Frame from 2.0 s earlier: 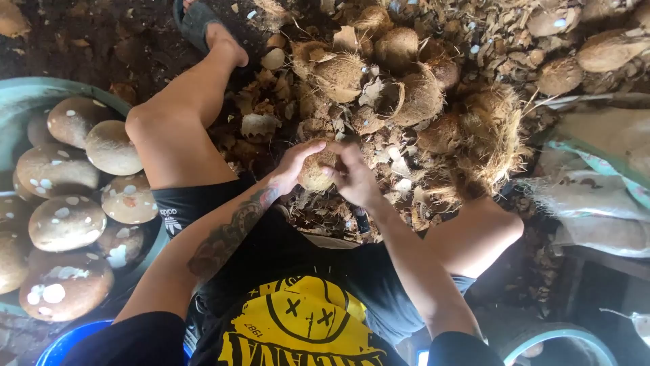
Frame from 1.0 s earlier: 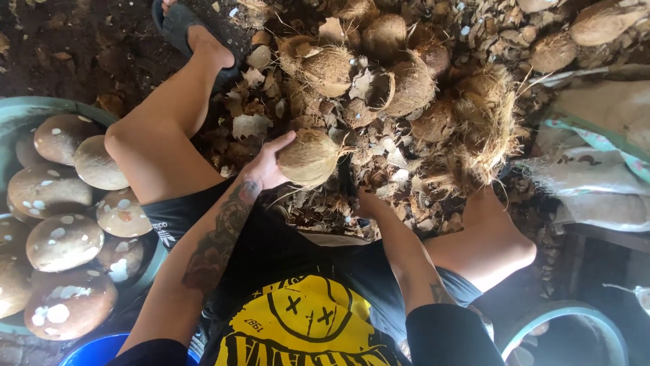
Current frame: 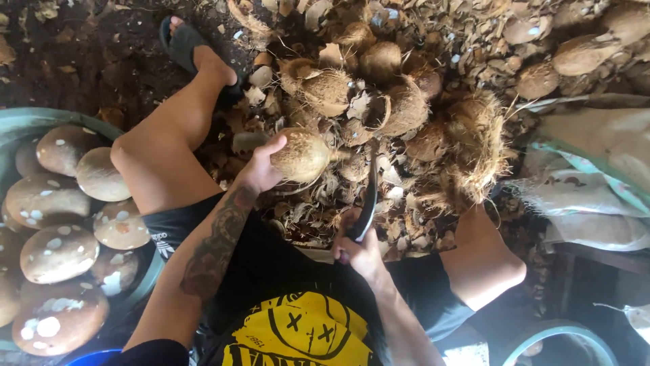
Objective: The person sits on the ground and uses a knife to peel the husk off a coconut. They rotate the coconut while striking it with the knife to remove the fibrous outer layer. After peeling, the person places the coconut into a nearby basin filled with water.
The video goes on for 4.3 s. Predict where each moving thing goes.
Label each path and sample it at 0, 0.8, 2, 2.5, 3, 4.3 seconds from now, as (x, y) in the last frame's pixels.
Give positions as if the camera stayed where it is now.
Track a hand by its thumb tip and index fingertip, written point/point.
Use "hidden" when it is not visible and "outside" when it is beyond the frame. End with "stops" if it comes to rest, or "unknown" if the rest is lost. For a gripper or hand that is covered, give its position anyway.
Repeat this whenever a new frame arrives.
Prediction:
curved knife with dark blade: (369, 198) (364, 211) (342, 200) (334, 190) (325, 180) (374, 222)
left hand: (284, 137)/(296, 129) (289, 136)/(297, 140) (298, 146)/(312, 134) (289, 134)/(299, 123) (290, 133)/(295, 128) (287, 132)/(297, 134)
right hand: (338, 243)/(336, 231) (364, 264)/(338, 250) (346, 231)/(323, 253) (332, 200)/(327, 217) (317, 209)/(321, 210) (334, 224)/(335, 228)

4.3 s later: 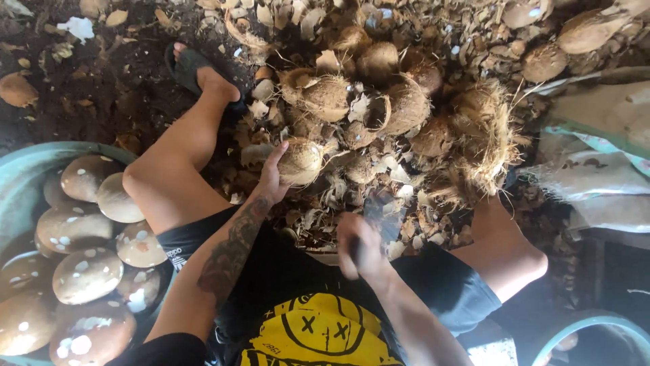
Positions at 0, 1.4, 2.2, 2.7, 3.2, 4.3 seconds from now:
curved knife with dark blade: (379, 222) (378, 198) (399, 229) (345, 193) (329, 203) (350, 183)
right hand: (338, 227)/(340, 231) (337, 251)/(341, 245) (340, 231)/(343, 242) (337, 215)/(330, 216) (323, 225)/(323, 231) (342, 207)/(344, 215)

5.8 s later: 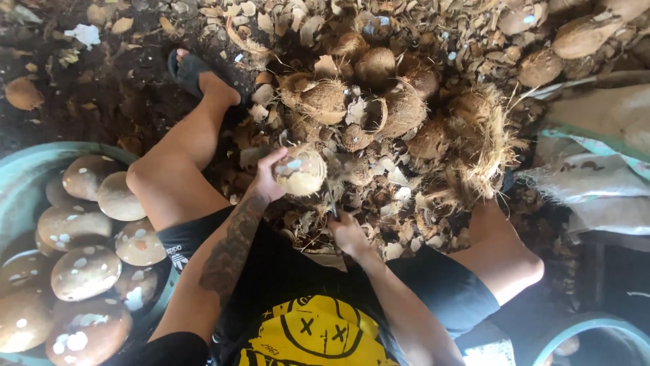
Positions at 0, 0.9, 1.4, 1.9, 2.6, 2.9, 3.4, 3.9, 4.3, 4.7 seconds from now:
small brown coconut: (301, 171) (294, 163) (293, 167) (291, 164) (291, 163) (295, 169) (295, 170) (289, 170) (292, 165) (281, 164)
curved knife with dark blade: (332, 203) (342, 190) (335, 205) (320, 194) (319, 189) (345, 189) (335, 198) (315, 194) (336, 184) (341, 212)
left hand: (289, 137)/(301, 147) (280, 140)/(292, 139) (277, 135)/(292, 137) (284, 142)/(292, 146) (283, 138)/(292, 140) (285, 142)/(300, 148) (275, 143)/(296, 150) (291, 144)/(294, 154) (283, 144)/(290, 146) (273, 137)/(286, 142)
right hand: (328, 228)/(326, 234) (332, 214)/(329, 223) (320, 221)/(327, 217) (320, 223)/(321, 221) (316, 226)/(318, 226) (335, 213)/(330, 214) (329, 223)/(329, 223) (327, 226)/(324, 211) (332, 219)/(327, 215) (327, 226)/(330, 224)

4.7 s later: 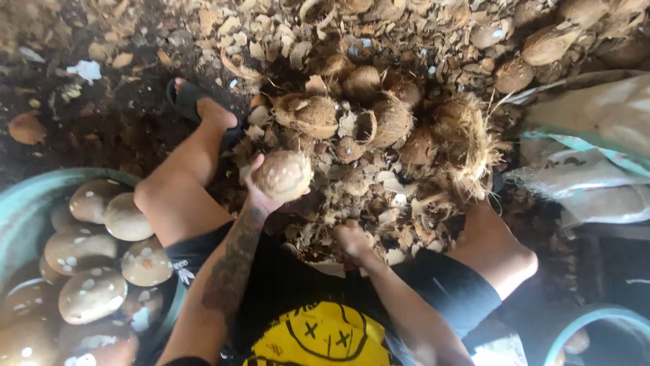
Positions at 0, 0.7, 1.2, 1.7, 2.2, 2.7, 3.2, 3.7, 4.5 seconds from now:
small brown coconut: (283, 175) (298, 179) (296, 183) (292, 185) (299, 175) (293, 172) (292, 169) (296, 185) (296, 167)
curved knife with dark blade: (343, 219) (342, 203) (331, 210) (374, 231) (350, 191) (323, 206) (361, 178) (331, 204) (325, 195)
left hand: (276, 149)/(287, 154) (289, 157)/(302, 158) (291, 160)/(297, 166) (292, 163)/(298, 172) (285, 155)/(298, 152) (278, 157)/(287, 152) (275, 146)/(298, 150) (291, 159)/(302, 165) (284, 156)/(295, 157)
right hand: (331, 233)/(334, 231) (333, 220)/(329, 220) (327, 228)/(327, 225) (343, 226)/(331, 223) (338, 218)/(333, 216) (319, 232)/(318, 231) (342, 204)/(347, 196) (328, 228)/(326, 234) (324, 229)/(326, 223)

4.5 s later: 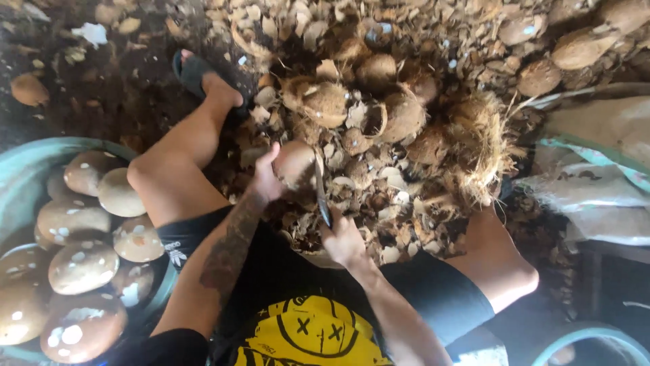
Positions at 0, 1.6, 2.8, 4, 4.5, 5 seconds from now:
small brown coconut: (296, 165) (288, 178) (301, 168) (292, 170) (294, 168) (298, 168)
curved knife with dark blade: (322, 196) (389, 240) (326, 201) (315, 198) (344, 208) (341, 201)
left hand: (283, 153)/(295, 154) (282, 157)/(288, 163) (294, 148)/(301, 145) (298, 151)/(285, 146) (286, 152)/(293, 138) (285, 148)/(294, 141)
right hand: (318, 231)/(321, 224) (331, 234)/(336, 233) (321, 224)/(317, 223) (315, 226)/(316, 214) (326, 250)/(322, 247) (329, 222)/(328, 222)

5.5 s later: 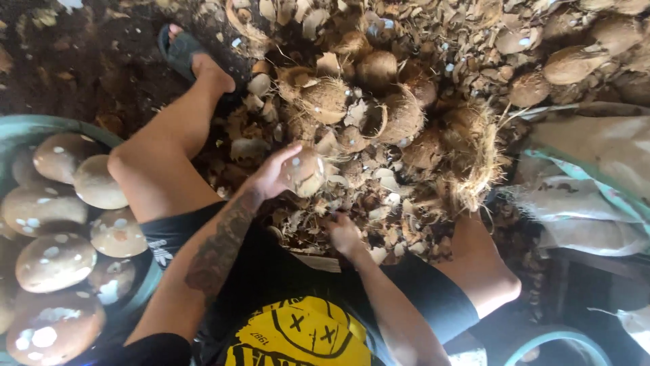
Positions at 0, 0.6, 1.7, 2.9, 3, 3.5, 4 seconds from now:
small brown coconut: (303, 171) (300, 173) (297, 152) (291, 155) (291, 152) (298, 163) (291, 171)
curved knife with dark blade: (333, 208) (333, 198) (337, 175) (319, 184) (324, 185) (322, 176) (306, 177)
left hand: (304, 141)/(307, 143) (302, 141)/(309, 144) (287, 130)/(299, 135) (289, 142)/(282, 126) (282, 138)/(288, 129) (284, 132)/(308, 144) (290, 147)/(301, 157)
right hand: (317, 216)/(323, 217) (331, 224)/(325, 223) (318, 208)/(307, 197) (310, 202)/(316, 202) (319, 193)/(318, 208) (313, 200)/(325, 184) (299, 201)/(312, 166)

